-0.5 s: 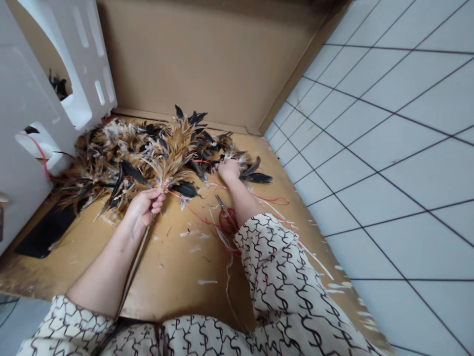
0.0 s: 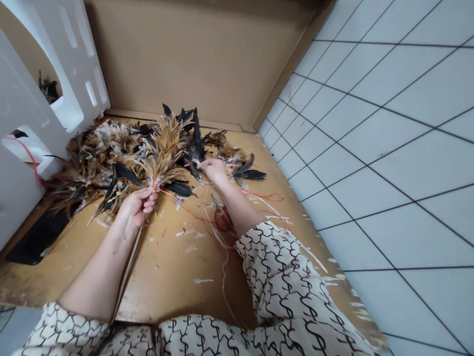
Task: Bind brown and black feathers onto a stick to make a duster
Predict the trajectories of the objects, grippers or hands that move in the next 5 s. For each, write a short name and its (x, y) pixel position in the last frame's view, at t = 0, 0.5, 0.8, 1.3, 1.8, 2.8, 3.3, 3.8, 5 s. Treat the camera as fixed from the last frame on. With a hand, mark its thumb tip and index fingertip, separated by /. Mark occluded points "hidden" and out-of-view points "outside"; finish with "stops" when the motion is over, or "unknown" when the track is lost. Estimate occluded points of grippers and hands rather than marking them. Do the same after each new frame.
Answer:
feather duster on a stick: (163, 153) (161, 151) (162, 153) (162, 152) (168, 148) (167, 153) (158, 146) (175, 146) (215, 173)
red string: (196, 217) (196, 217) (196, 217) (196, 217) (196, 217) (196, 217) (167, 191) (208, 187) (206, 223)
small light brown feather: hidden (210, 174) (210, 174) (210, 165) (158, 192) hidden hidden hidden hidden
left hand: (153, 190)/(155, 187) (152, 189)/(154, 186) (152, 190)/(153, 187) (153, 189)/(154, 187) (157, 191)/(162, 189) (155, 191)/(157, 187) (151, 186)/(151, 185) (161, 183)/(159, 189) (167, 203)/(175, 193)
right hand: (199, 166)/(197, 168) (217, 161)/(212, 161) (208, 174)/(208, 176) (215, 167)/(210, 166) (167, 185)/(163, 191) (178, 171)/(176, 170) (159, 195)/(164, 203) (162, 187)/(157, 196) (171, 183)/(166, 185)

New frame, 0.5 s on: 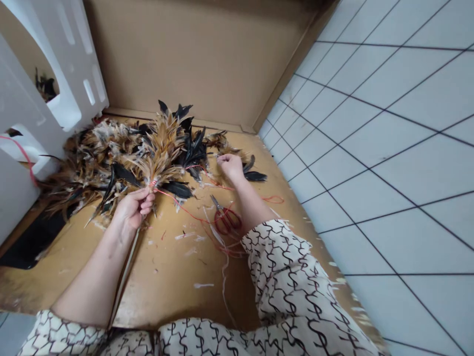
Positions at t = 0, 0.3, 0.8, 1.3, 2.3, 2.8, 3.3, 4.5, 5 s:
feather duster on a stick: (160, 151) (161, 154) (161, 152) (168, 149) (166, 154) (157, 146) (174, 147) (216, 175) (194, 194)
red string: (196, 217) (196, 217) (196, 217) (196, 217) (196, 217) (166, 193) (209, 189) (206, 227) (223, 188)
small light brown feather: (210, 175) (210, 175) (210, 166) (157, 194) hidden hidden hidden hidden hidden
left hand: (151, 191)/(153, 187) (151, 191)/(152, 188) (152, 190)/(153, 189) (156, 193)/(161, 190) (154, 193)/(157, 189) (150, 188)/(150, 186) (160, 185)/(158, 191) (167, 205)/(175, 195) (163, 204)/(167, 201)
right hand: (217, 162)/(212, 161) (208, 175)/(208, 176) (215, 168)/(211, 167) (166, 186)/(162, 192) (178, 172)/(176, 171) (158, 197)/(164, 206) (161, 189)/(156, 198) (170, 185)/(165, 187) (225, 157)/(225, 151)

